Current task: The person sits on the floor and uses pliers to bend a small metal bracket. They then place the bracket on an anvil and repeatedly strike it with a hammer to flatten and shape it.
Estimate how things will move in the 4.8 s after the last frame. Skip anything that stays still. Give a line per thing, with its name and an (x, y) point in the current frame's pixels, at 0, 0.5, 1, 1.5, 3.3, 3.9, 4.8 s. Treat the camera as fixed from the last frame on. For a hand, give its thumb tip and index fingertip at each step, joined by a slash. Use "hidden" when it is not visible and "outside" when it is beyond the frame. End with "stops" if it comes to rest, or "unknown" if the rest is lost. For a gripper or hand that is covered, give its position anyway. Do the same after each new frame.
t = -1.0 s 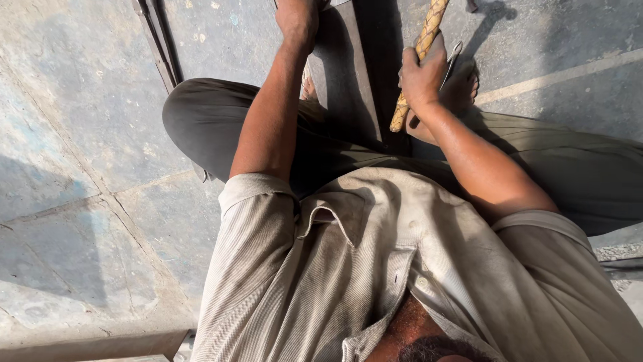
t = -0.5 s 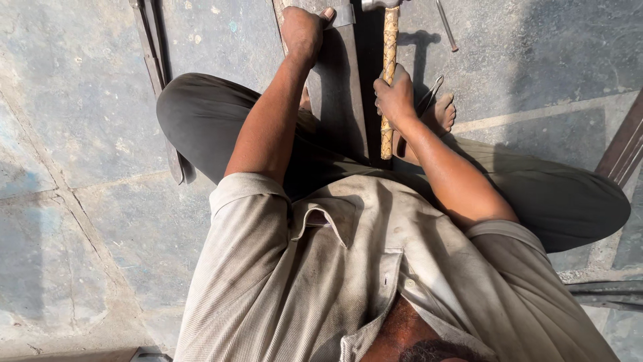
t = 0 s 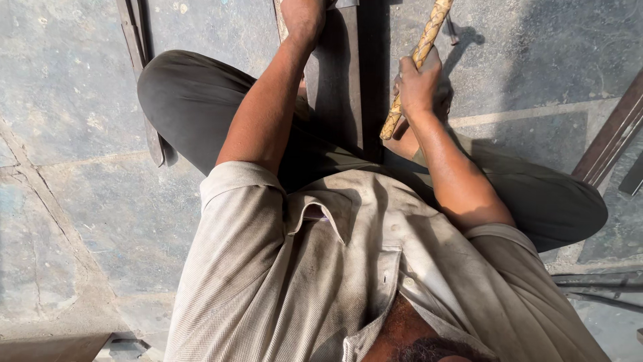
ball-peen hammer with yellow patterned handle: (426, 42) (403, 45) (404, 48) (417, 42) (394, 29) (418, 45) (396, 48)
right hand: (395, 57)/(402, 53) (381, 65)/(387, 60) (387, 68)/(394, 65) (389, 65)/(395, 63) (405, 48)/(415, 31) (395, 56)/(401, 54) (376, 66)/(385, 65)

